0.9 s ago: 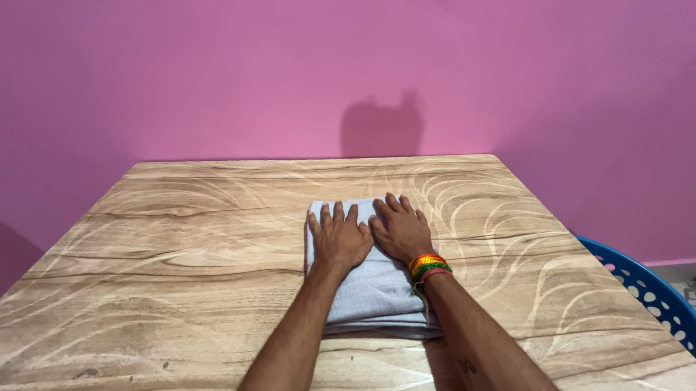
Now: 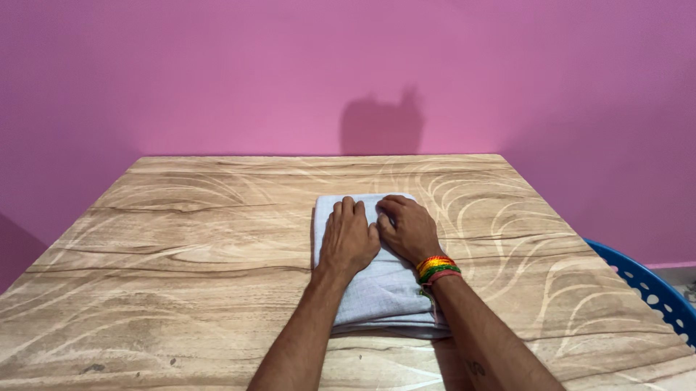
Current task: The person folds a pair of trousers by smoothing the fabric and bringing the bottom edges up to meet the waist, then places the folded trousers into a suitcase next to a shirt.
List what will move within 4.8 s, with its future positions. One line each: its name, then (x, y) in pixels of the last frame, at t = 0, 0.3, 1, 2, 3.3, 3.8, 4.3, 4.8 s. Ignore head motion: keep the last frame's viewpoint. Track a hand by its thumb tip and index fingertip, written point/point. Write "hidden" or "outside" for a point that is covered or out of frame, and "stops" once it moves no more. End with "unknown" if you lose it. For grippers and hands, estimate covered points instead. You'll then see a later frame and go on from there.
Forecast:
light grey folded trousers: (378, 266) (378, 266) (378, 266) (373, 274) (409, 259) (370, 289) (356, 289) (366, 288)
left hand: (374, 226)/(360, 209) (374, 226)/(353, 194) (365, 222)/(334, 201) (341, 286)/(309, 253) (337, 286)/(329, 276) (270, 255)/(293, 242) (323, 293)/(295, 253) (319, 297)/(292, 258)
right hand: (381, 217)/(379, 207) (384, 215)/(385, 200) (375, 214)/(396, 194) (436, 250)/(432, 240) (449, 243)/(442, 230) (293, 323)/(320, 297) (381, 295)/(403, 254) (404, 262)/(431, 276)

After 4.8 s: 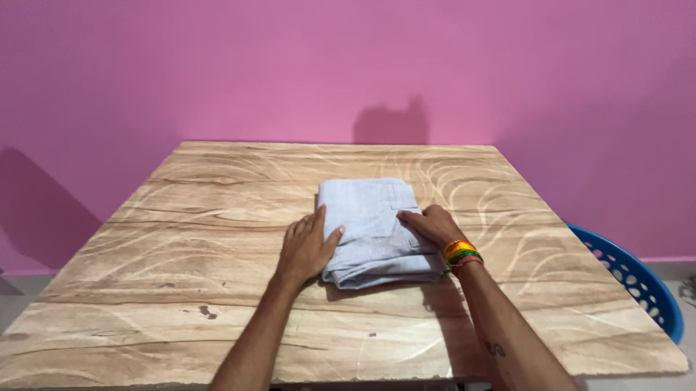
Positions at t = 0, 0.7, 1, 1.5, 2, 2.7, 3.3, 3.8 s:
light grey folded trousers: (374, 230) (326, 240) (197, 259) outside outside outside outside outside
left hand: (341, 230)/(320, 206) (281, 231)/(263, 206) (122, 264)/(117, 244) outside outside outside outside outside
right hand: (404, 214)/(425, 228) (347, 214)/(346, 212) (224, 221)/(223, 206) outside outside outside outside outside

